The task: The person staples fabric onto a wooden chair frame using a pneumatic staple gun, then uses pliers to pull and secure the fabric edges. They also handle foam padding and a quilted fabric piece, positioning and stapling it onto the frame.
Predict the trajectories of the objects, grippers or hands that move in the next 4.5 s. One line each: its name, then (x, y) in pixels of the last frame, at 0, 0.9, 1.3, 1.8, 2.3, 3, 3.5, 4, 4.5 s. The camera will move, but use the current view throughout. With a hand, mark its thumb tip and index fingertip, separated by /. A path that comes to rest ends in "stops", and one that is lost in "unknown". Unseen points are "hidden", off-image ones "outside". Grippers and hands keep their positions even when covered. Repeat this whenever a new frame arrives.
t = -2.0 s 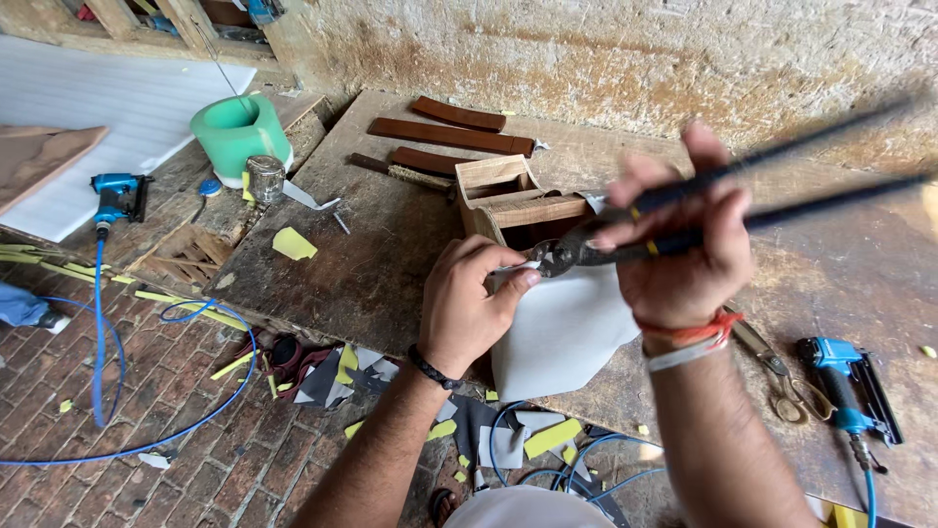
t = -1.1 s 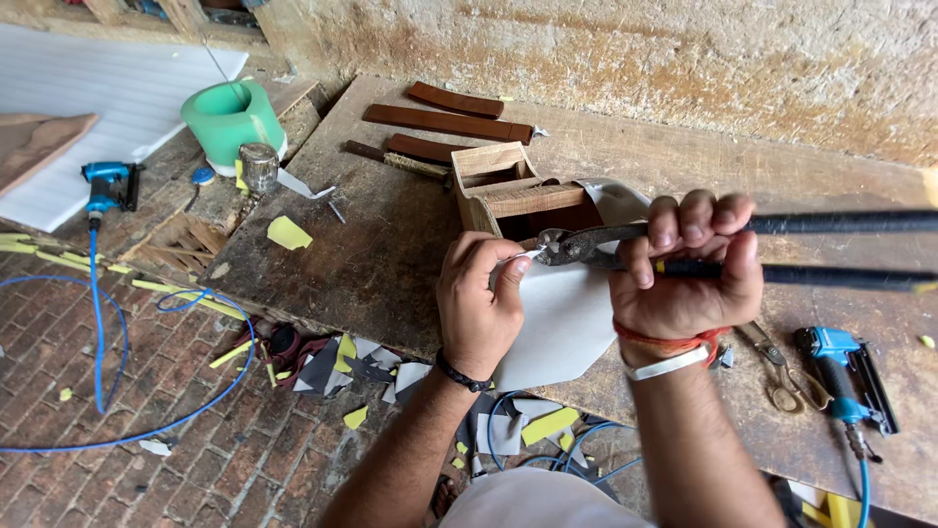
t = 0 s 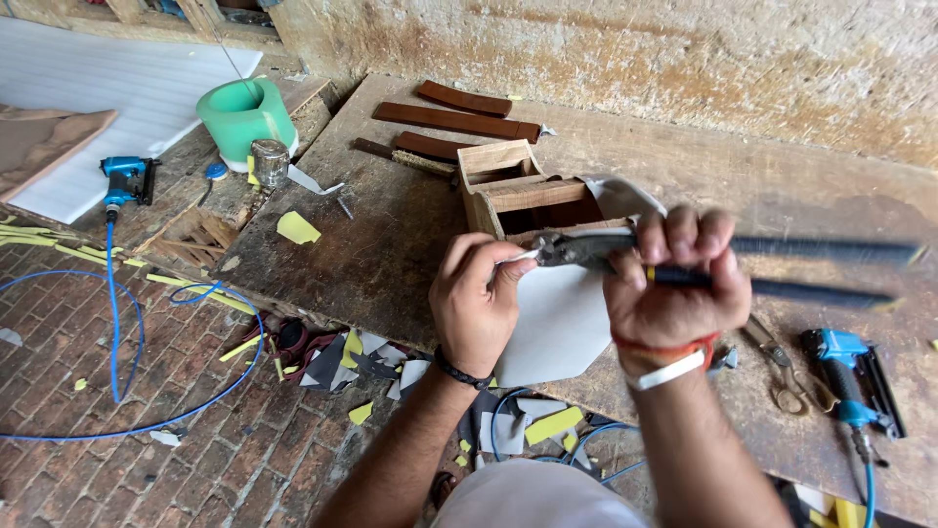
long-handled pincer pliers: (660, 258) (576, 138) (630, 133) (739, 201) (653, 137) (737, 233) (784, 265) (672, 319) (645, 324)
wooden chair frame with gray fabric: (539, 238) (550, 244) (537, 238) (557, 235) (567, 237) (568, 234) (568, 229) (588, 244) (585, 236)
left hand: (529, 253)/(514, 250) (530, 248)/(518, 250) (530, 252)/(517, 251) (568, 269)/(542, 249) (573, 241)/(558, 245) (592, 251)/(572, 253) (593, 275)/(572, 268) (583, 250)/(568, 260) (539, 277)/(518, 232)
right hand: (730, 236)/(696, 245) (605, 61)/(523, 37) (621, 110)/(588, 128) (898, 178)/(805, 93) (685, 66)/(590, 34) (875, 233)/(836, 178) (813, 235)/(786, 227) (655, 292)/(658, 298) (665, 274)/(661, 267)

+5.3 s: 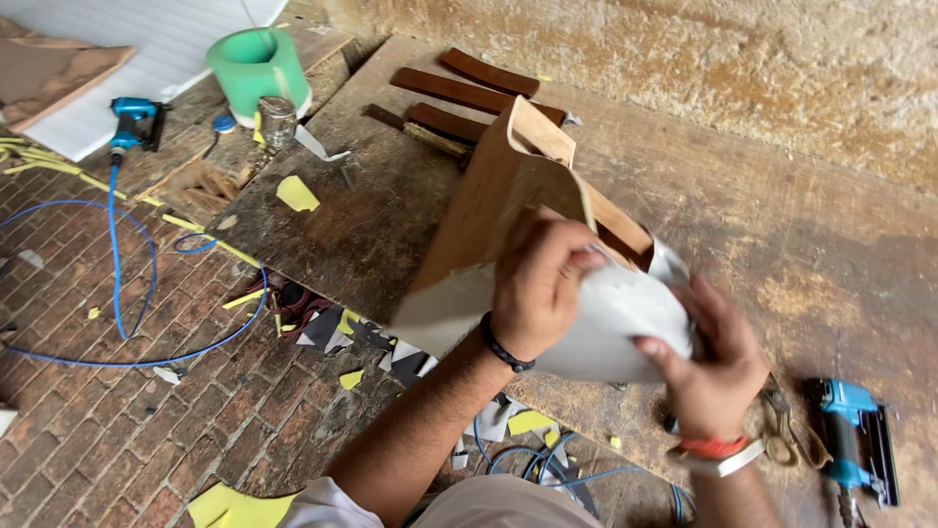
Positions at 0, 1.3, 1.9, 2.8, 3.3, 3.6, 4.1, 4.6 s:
wooden chair frame with gray fabric: (528, 235) (483, 279) (483, 272) (489, 263) (483, 268) (479, 278) (478, 281) (481, 271)
left hand: (584, 254)/(582, 252) (531, 380)/(535, 383) (520, 404)/(530, 406) (523, 411)/(518, 420) (496, 417)/(502, 417) (466, 435)/(476, 443) (466, 413)/(467, 403) (461, 367)/(447, 376)
right hand: (632, 344)/(684, 290) (527, 420)/(535, 423) (533, 439)/(545, 445) (518, 457)/(523, 450) (523, 475)/(528, 448) (510, 507)/(503, 491) (521, 436)/(512, 424) (500, 327)/(502, 327)

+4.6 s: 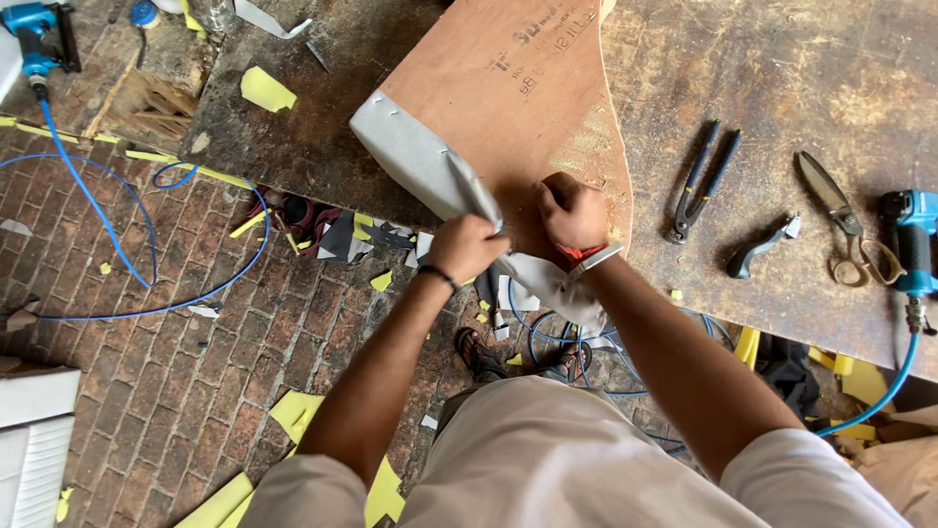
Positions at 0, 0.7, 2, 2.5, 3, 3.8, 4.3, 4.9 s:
large brass-handled scissors: (847, 220) (847, 220) (853, 204) (767, 64) (202, 137) outside outside hidden
left hand: (500, 240)/(487, 252) (471, 243)/(468, 243) (426, 278)/(412, 268) (358, 279)/(354, 276) (211, 355)/(207, 349) outside outside outside
right hand: (540, 187)/(540, 186) (544, 192)/(539, 192) (843, 253)/(855, 251) (730, 129)/(742, 140) (297, 165)/(293, 175) outside (20, 1)/outside outside

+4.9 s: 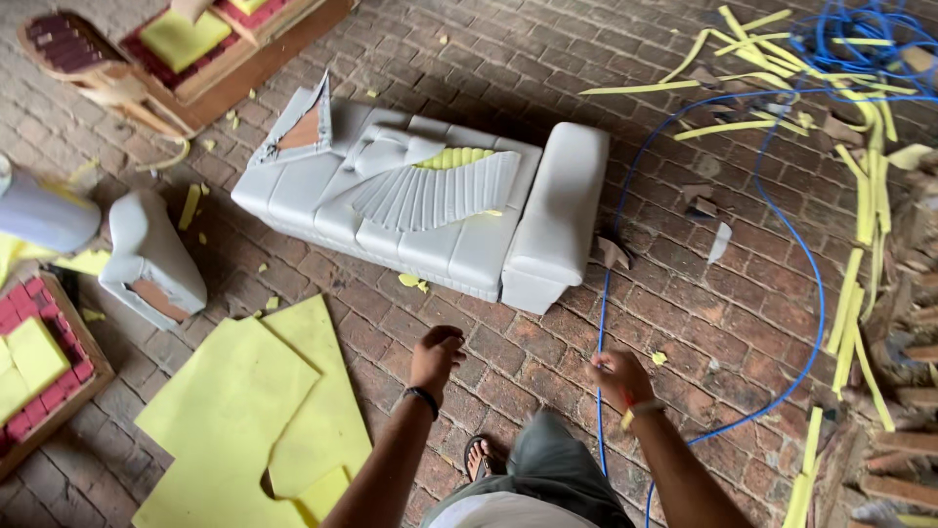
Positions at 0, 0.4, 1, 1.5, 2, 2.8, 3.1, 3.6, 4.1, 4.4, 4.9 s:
gray quilted fabric piece with yellow foam backing: (437, 191) (437, 191) (443, 198) (449, 176) (516, 345) outside outside hidden hidden hidden hidden
left hand: (456, 339)/(463, 333) (415, 280)/(418, 277) (424, 253)/(430, 261) (438, 268)/(426, 257) (428, 363)/(436, 337) outside outside outside unknown
right hand: (586, 367)/(594, 364) (495, 244)/(503, 244) (480, 204)/(511, 210) (474, 193)/(480, 195) (505, 366)/(524, 354) outside unknown

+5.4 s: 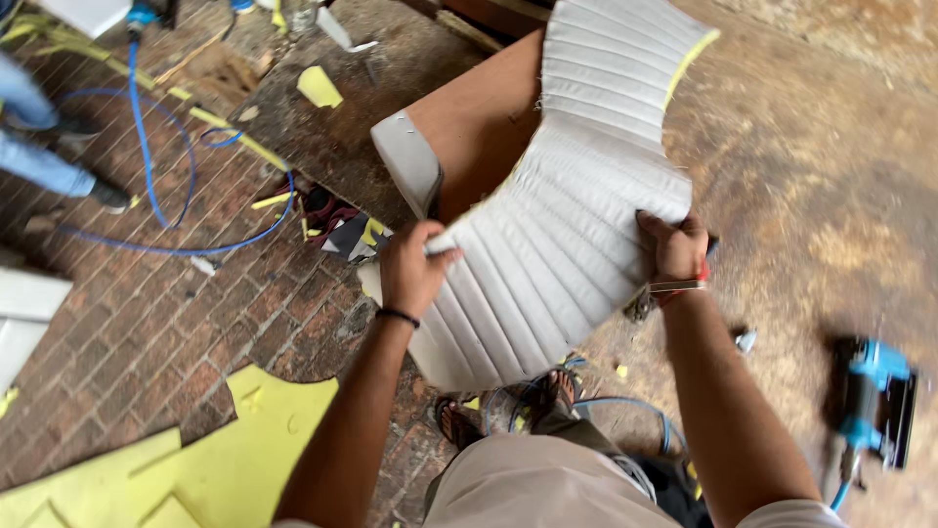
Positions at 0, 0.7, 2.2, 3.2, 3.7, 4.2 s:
gray quilted fabric piece with yellow foam backing: (572, 205) (561, 146) (520, 200) (505, 218) (500, 144) (591, 98)
left hand: (454, 253)/(434, 234) (524, 338)/(503, 272) (356, 360)/(351, 354) (377, 344)/(371, 324) (311, 258)/(267, 262) (493, 269)/(474, 231)
right hand: (637, 218)/(646, 204) (582, 167)/(584, 158) (644, 89)/(658, 91) (518, 181)/(502, 126) (448, 104)/(444, 83) outside

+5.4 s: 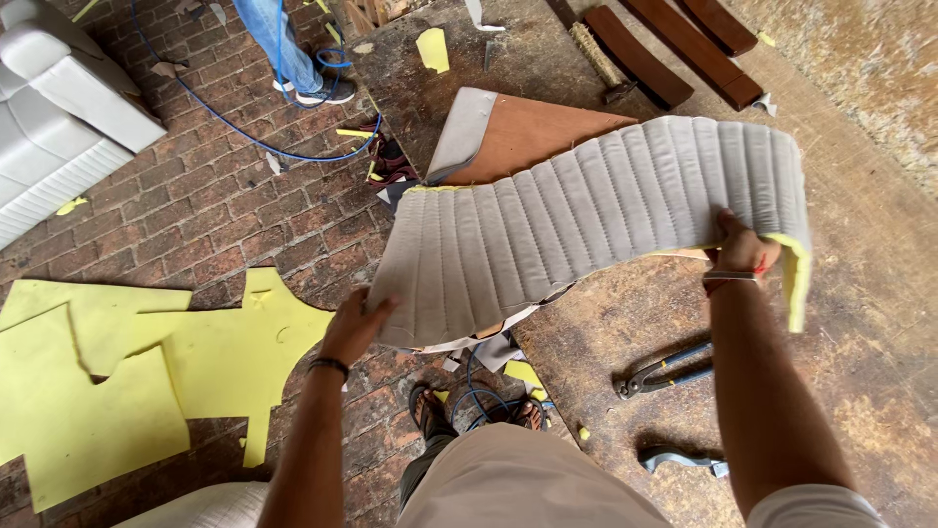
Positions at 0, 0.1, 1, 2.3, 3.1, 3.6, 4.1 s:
gray quilted fabric piece with yellow foam backing: (586, 213) (576, 213) (556, 228) (585, 234) (578, 216) (562, 227) (557, 215)
left hand: (390, 295)/(374, 291) (370, 292)/(356, 291) (341, 312)/(317, 311) (572, 295)/(571, 235) (601, 246)/(582, 190) (567, 172)/(552, 155) (553, 162)/(548, 148)
right hand: (724, 215)/(756, 219) (720, 218)/(753, 221) (608, 251)/(610, 250) (738, 264)/(749, 271) (736, 223)/(734, 211) (678, 190)/(699, 156) (675, 180)/(692, 148)

